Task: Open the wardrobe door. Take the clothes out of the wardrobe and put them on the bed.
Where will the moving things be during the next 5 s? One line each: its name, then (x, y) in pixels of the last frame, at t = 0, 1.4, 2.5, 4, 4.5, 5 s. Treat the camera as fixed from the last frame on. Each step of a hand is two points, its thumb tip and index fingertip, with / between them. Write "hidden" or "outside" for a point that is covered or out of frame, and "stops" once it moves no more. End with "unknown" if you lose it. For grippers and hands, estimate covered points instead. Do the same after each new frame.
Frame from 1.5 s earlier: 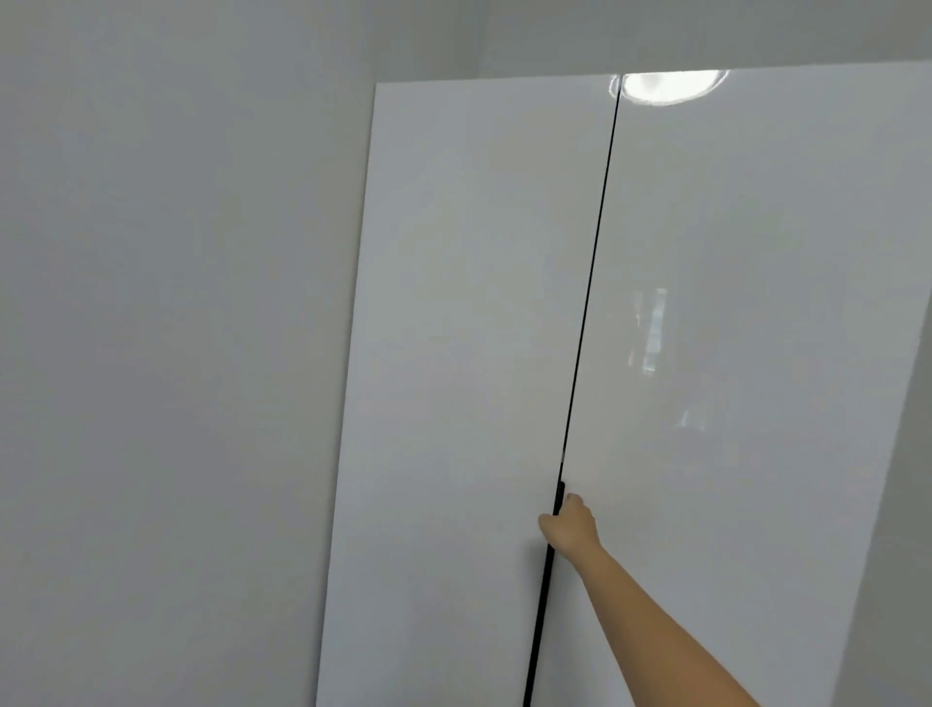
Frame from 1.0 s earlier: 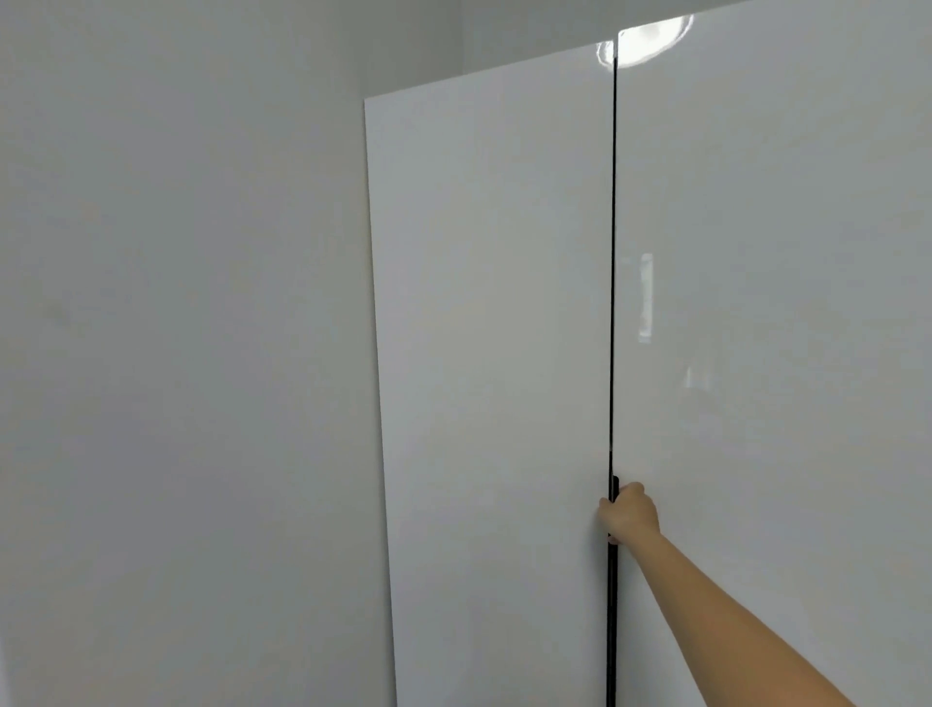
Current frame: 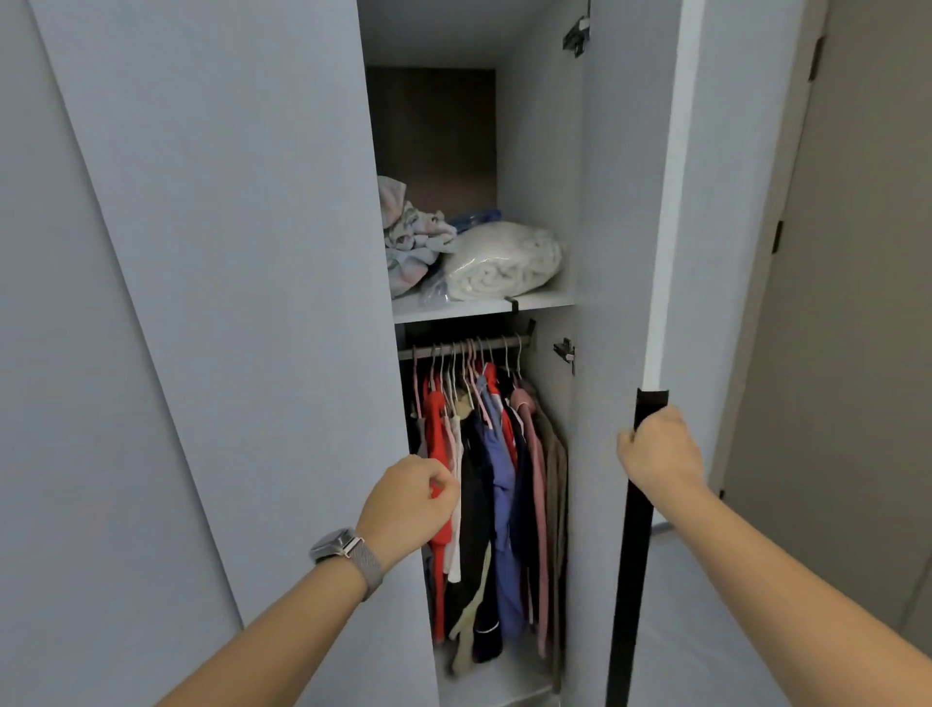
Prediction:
white wardrobe door with black handle: (619, 350) (556, 455) stops
plain white wardrobe door: (262, 335) (287, 333) (250, 401) (130, 518) stops
black shorts with yellow print on gray hanger: hidden hidden hidden (346, 508) (361, 477) (346, 472)
gray garment on pink hanger: hidden hidden (403, 486) (403, 486) (409, 467) (383, 457)
left hand: (453, 477)/(456, 493) (373, 387)/(372, 381) (316, 456)/(320, 459) (356, 485)/(366, 480) (352, 433)/(337, 426) (349, 431)/(353, 425)
right hand: (631, 430)/(659, 433) (389, 421)/(391, 418) (325, 533)/(347, 531) (421, 489)/(411, 492) (412, 431)/(409, 413) (379, 408)/(374, 420)

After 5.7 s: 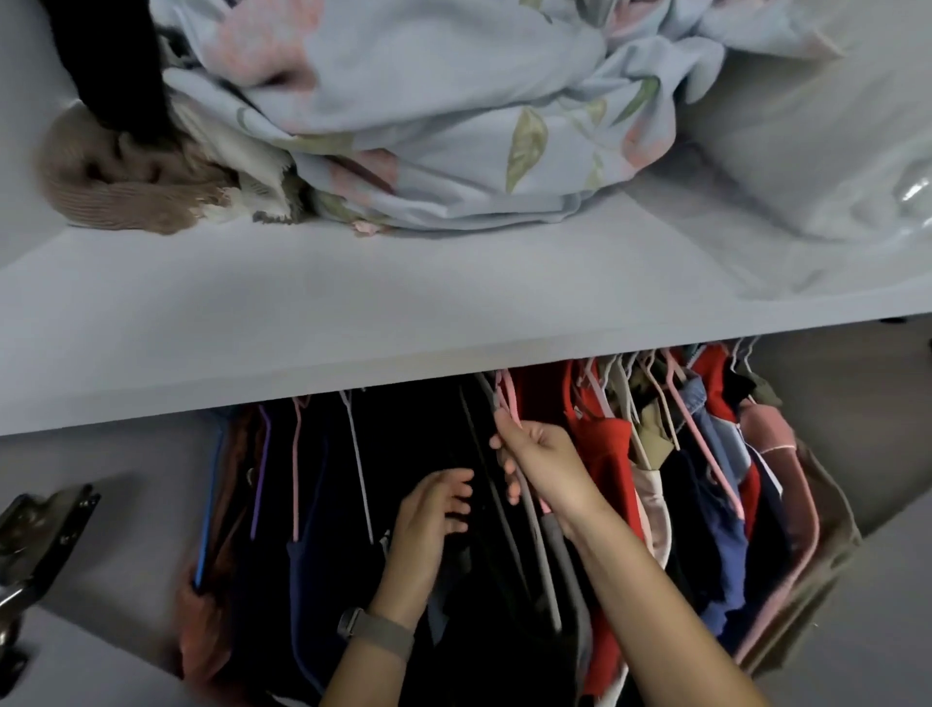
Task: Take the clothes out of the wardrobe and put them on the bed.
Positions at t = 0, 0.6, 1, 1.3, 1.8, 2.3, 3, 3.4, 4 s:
black shorts with yellow print on gray hanger: (502, 598) outside outside outside hidden hidden hidden hidden hidden
gray garment on pink hanger: (571, 598) (642, 526) (819, 656) outside hidden hidden hidden hidden hidden
left hand: (452, 469)/(476, 474) (779, 628)/(779, 608) outside outside unknown
right hand: (494, 412)/(490, 448) (779, 685)/outside outside outside unknown

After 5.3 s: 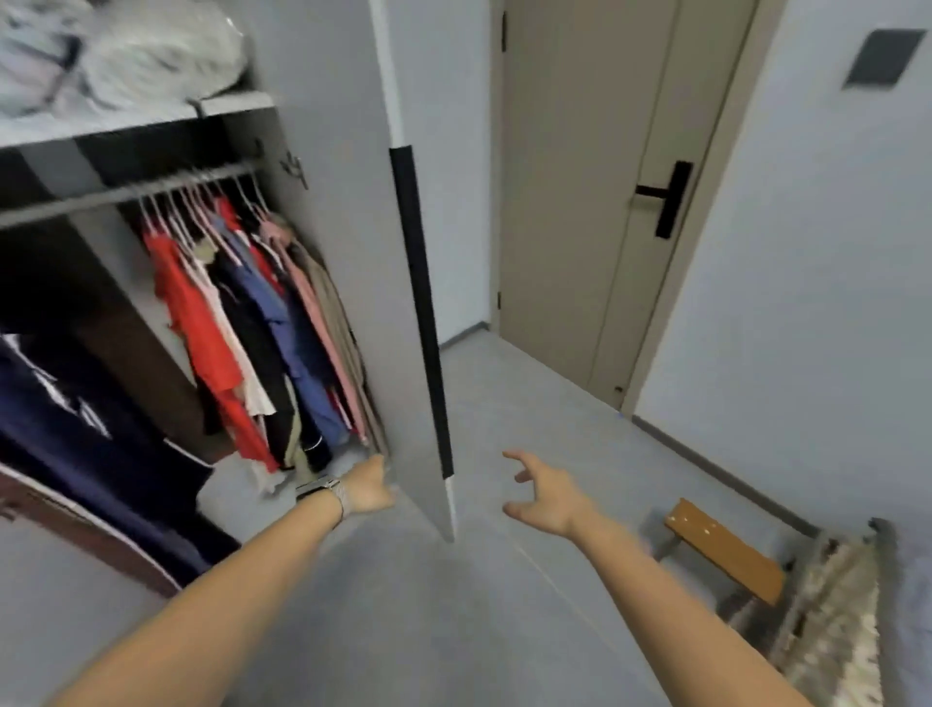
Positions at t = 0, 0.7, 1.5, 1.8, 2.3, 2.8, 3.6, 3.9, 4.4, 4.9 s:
navy pants with white stripe on white hanger: (109, 430) (109, 430) (86, 424) (106, 426) (112, 422) (141, 400) (206, 388) (232, 387) (341, 416) (499, 487)
red shirt on pale pink hanger: (204, 343) (204, 343) (200, 332) (173, 330) (136, 344) (134, 348) (136, 304) (190, 312) (320, 331) (544, 422)
left hand: (413, 492)/(385, 465) (218, 398)/(210, 392) (23, 309)/outside (14, 326)/(7, 321) (33, 303)/(35, 293) (52, 295)/(57, 279) (115, 294)/(99, 267) (179, 303)/(170, 298) (307, 325)/(315, 290) (531, 402)/(526, 385)
right hand: (503, 505)/(506, 452) (256, 405)/(258, 382) (155, 271)/(167, 246) (109, 245)/(112, 244) (58, 274)/(62, 274) (53, 276)/(47, 275) (114, 301)/(132, 299) (159, 296)/(170, 302) (328, 333)/(329, 348) (586, 439)/(587, 449)

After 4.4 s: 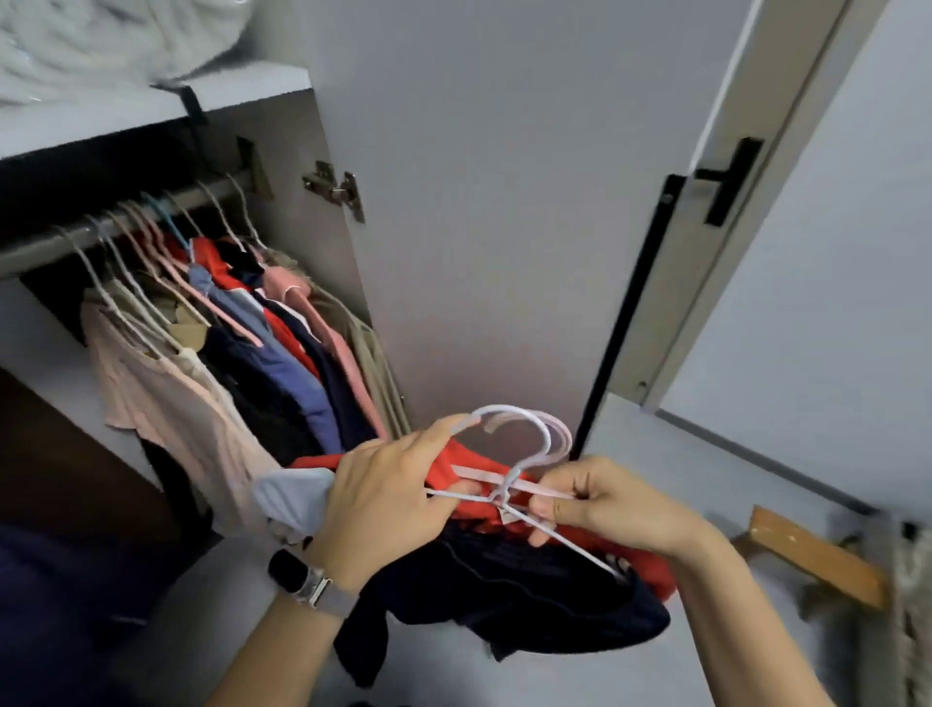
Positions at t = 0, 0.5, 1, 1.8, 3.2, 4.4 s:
navy pants with white stripe on white hanger: (502, 590) outside outside hidden hidden hidden
red shirt on pale pink hanger: (473, 481) outside outside hidden hidden hidden
left hand: (474, 490)/(474, 426) outside outside unknown
right hand: (522, 504)/(524, 527) outside outside unknown

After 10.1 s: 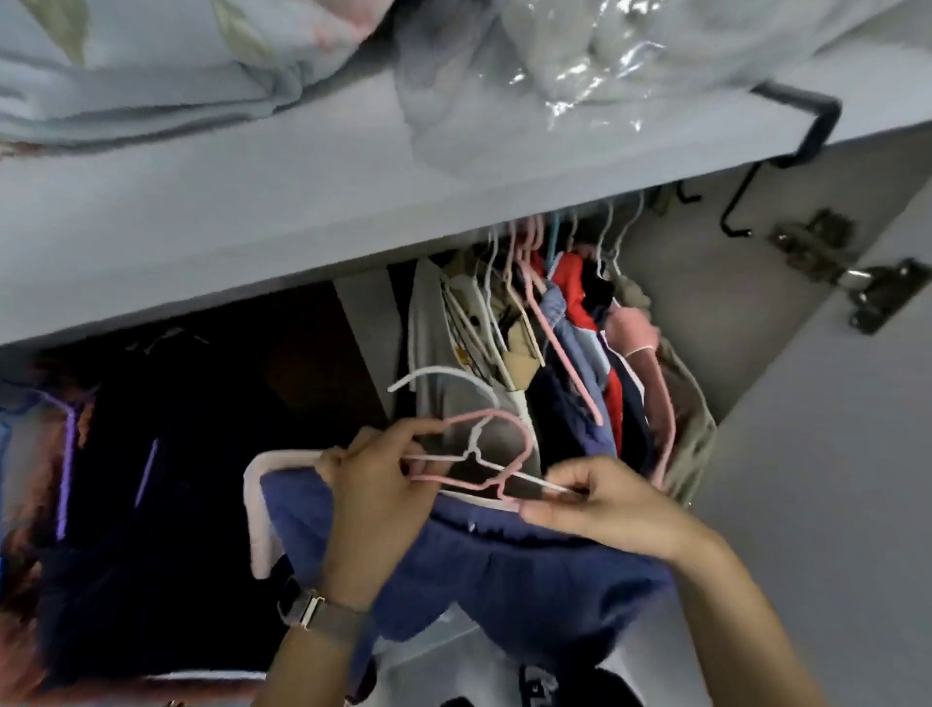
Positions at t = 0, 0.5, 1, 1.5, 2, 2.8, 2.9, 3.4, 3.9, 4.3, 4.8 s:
blue pants on pink hanger: (488, 568) outside outside hidden hidden hidden hidden hidden hidden hidden hidden
light pink shirt on white hanger: (269, 488) (506, 471) outside hidden hidden hidden hidden hidden outside outside hidden
left hand: (447, 455)/(445, 411) (688, 661)/(699, 675) unknown
right hand: (516, 504)/(576, 515) outside unknown

